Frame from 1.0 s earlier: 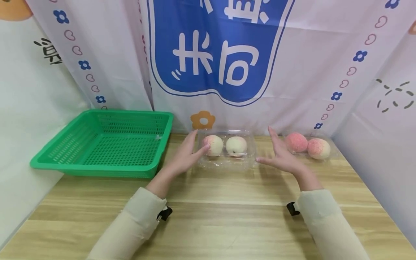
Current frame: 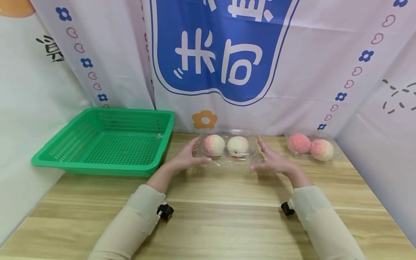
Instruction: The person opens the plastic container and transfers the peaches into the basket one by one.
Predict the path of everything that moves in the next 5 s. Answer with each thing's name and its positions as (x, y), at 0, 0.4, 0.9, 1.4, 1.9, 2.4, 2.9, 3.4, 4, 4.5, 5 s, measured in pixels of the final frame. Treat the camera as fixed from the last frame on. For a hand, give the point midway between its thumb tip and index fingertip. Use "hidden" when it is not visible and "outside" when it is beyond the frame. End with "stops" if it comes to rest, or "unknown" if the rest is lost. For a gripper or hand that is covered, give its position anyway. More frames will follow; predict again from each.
clear plastic clamshell container: (228, 150) (227, 151) (227, 150) (230, 152) (232, 156) (230, 167) (230, 176) stops
cream peach with pink blush: (214, 145) (214, 146) (214, 146) (216, 147) (217, 152) (214, 162) (213, 169) stops
pale cream peach: (238, 146) (238, 146) (239, 147) (241, 147) (244, 153) (242, 162) (241, 169) stops
left hand: (199, 147) (199, 148) (200, 148) (201, 150) (200, 157) (197, 169) (195, 177) (194, 179) (194, 181) (185, 182) (186, 194)
right hand: (249, 150) (248, 152) (249, 152) (252, 153) (256, 159) (255, 171) (254, 178) (254, 180) (254, 181) (250, 175) (221, 174)

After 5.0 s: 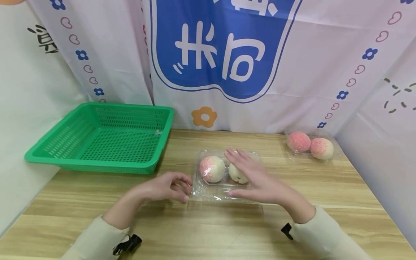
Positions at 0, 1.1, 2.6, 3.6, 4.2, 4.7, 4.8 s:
left hand: (185, 192) (188, 190) (188, 189) (189, 186) stops
right hand: (221, 173) (196, 182) (198, 185) (198, 185) (229, 184) (248, 182) (248, 183)

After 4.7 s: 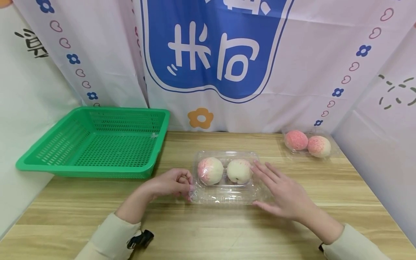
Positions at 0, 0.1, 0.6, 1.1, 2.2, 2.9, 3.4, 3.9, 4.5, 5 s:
clear plastic clamshell container: (228, 178) (228, 178) (228, 179) (228, 178) (228, 177) (229, 176) (229, 176) (229, 175) (229, 171) (228, 168)
right hand: (245, 184) (246, 184) (249, 184) (249, 183) (250, 182) (255, 171) (257, 162) (259, 148) (260, 141) (259, 138)

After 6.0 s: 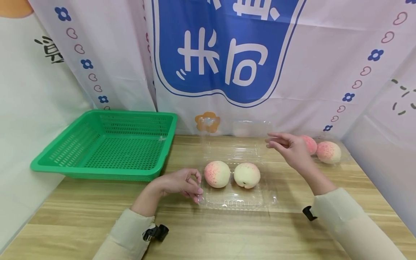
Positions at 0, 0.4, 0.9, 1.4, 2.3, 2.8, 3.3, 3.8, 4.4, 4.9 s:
left hand: (196, 188) (196, 188) (196, 188) (196, 188) (197, 188) (197, 188) (196, 188) (195, 187) (203, 167) (214, 164)
right hand: (262, 139) (260, 134) (259, 132) (256, 134) (255, 142) (267, 148) (259, 163) (256, 167) stops

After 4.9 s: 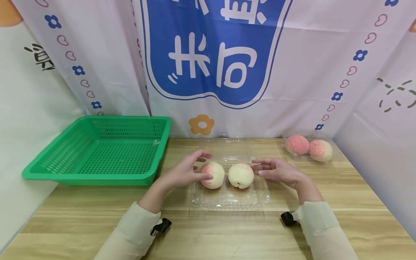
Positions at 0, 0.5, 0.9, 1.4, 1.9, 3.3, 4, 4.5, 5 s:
cream peach with pink blush: (212, 176) (214, 179) (216, 180) (218, 182) (217, 183) (192, 163) (161, 150) (145, 148) (137, 153)
left hand: (208, 166) (214, 173) (214, 177) (216, 182) (216, 183) (190, 164) (159, 152) (143, 148) (136, 152)

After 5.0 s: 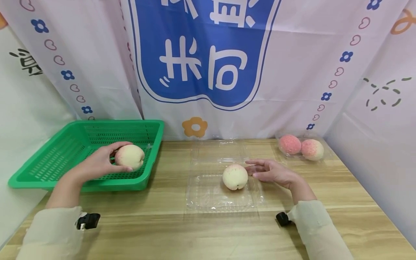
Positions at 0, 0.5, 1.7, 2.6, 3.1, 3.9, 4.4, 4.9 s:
cream peach with pink blush: (129, 157) (131, 164) (135, 169) stops
left hand: (128, 156) (131, 164) (134, 168) (133, 161) (135, 143) (174, 147) (197, 158) (213, 168)

